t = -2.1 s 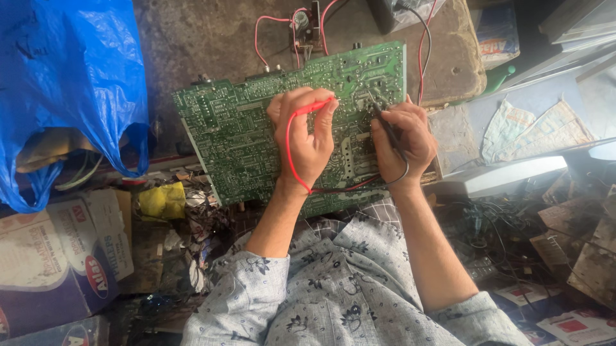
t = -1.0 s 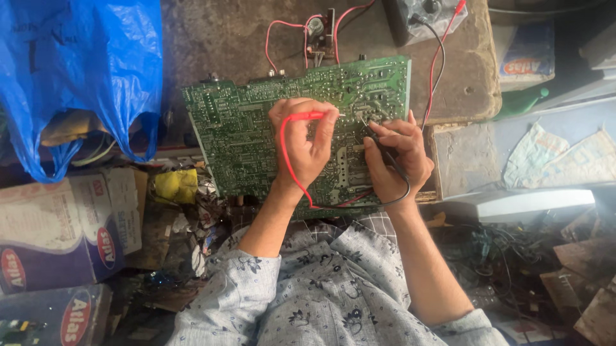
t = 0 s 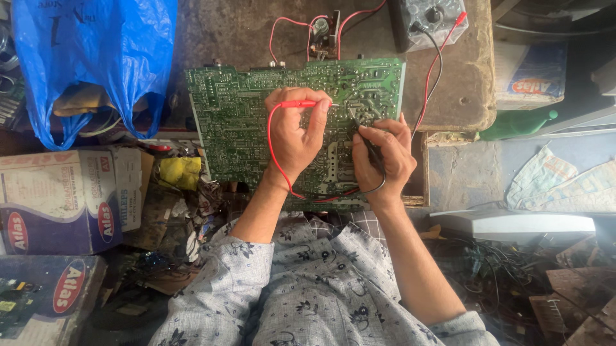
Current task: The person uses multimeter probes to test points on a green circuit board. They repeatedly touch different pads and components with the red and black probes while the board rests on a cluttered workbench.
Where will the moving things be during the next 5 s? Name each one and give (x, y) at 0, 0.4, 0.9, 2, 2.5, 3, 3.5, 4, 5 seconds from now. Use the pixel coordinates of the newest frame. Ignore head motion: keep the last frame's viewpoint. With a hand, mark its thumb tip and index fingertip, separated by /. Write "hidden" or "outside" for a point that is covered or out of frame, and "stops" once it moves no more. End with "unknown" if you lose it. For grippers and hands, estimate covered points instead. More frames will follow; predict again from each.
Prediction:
red multimeter probe: (302, 104) (303, 104) (303, 102) (319, 112) (321, 113) (324, 114) stops
black multimeter probe: (369, 145) (369, 143) (374, 147) (378, 158) (381, 147) (385, 157) (384, 156) (380, 153) (380, 158)
left hand: (326, 100)/(323, 99) (326, 100)/(323, 99) (325, 99)/(321, 97) (342, 106)/(330, 105) (344, 107)/(335, 107) (347, 109)/(336, 107) stops
right hand: (359, 136)/(362, 129) (359, 133)/(362, 127) (362, 135)/(368, 131) (369, 141)/(379, 149) (373, 138)/(382, 136) (378, 142)/(386, 151) (377, 140)/(385, 149) (373, 139)/(379, 148) (372, 138)/(378, 148)

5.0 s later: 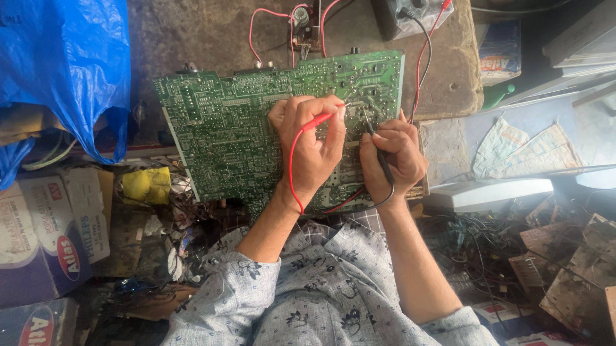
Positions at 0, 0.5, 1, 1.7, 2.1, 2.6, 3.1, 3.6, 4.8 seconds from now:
red multimeter probe: (321, 118) (327, 129) (331, 139) (332, 140) (334, 142) (299, 160) (238, 192) (231, 129) (266, 103)
black multimeter probe: (379, 154) (385, 154) (382, 154) (376, 154) (373, 155) (396, 160) (339, 217) (336, 195) (331, 178)
left hand: (342, 109)/(335, 110) (352, 118)/(336, 119) (352, 125)/(337, 129) (352, 127)/(339, 132) (355, 129)/(340, 133) (317, 151)/(303, 139) (255, 179)/(243, 170) (253, 116)/(237, 103) (295, 107)/(289, 83)
right hand: (367, 134)/(376, 144) (373, 137)/(384, 148) (371, 137)/(380, 145) (361, 135)/(371, 142) (359, 140)/(369, 146) (383, 148)/(391, 149) (334, 208)/(338, 209) (327, 181)/(329, 177) (321, 167)/(328, 165)

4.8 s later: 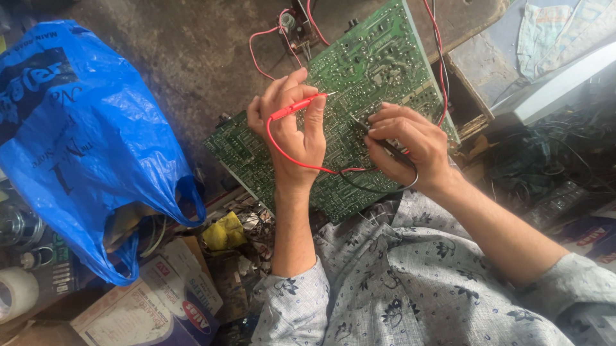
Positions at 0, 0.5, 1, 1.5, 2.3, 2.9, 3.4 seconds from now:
red multimeter probe: (296, 106) (298, 101) (300, 100) (301, 100) (310, 107) (317, 106) (321, 91)
black multimeter probe: (385, 144) (386, 138) (381, 136) (411, 137) (389, 142) (395, 131) (405, 129)
left hand: (323, 97)/(308, 77) (326, 93)/(311, 76) (327, 92)/(316, 84) (327, 93)/(316, 88) (336, 105)/(326, 99) (345, 108)/(324, 87) (349, 91)/(333, 76)
right hand: (371, 139)/(377, 133) (371, 128)/(378, 127) (364, 127)/(371, 125) (393, 126)/(399, 125) (370, 132)/(381, 131) (378, 122)/(388, 118) (387, 121)/(399, 116)

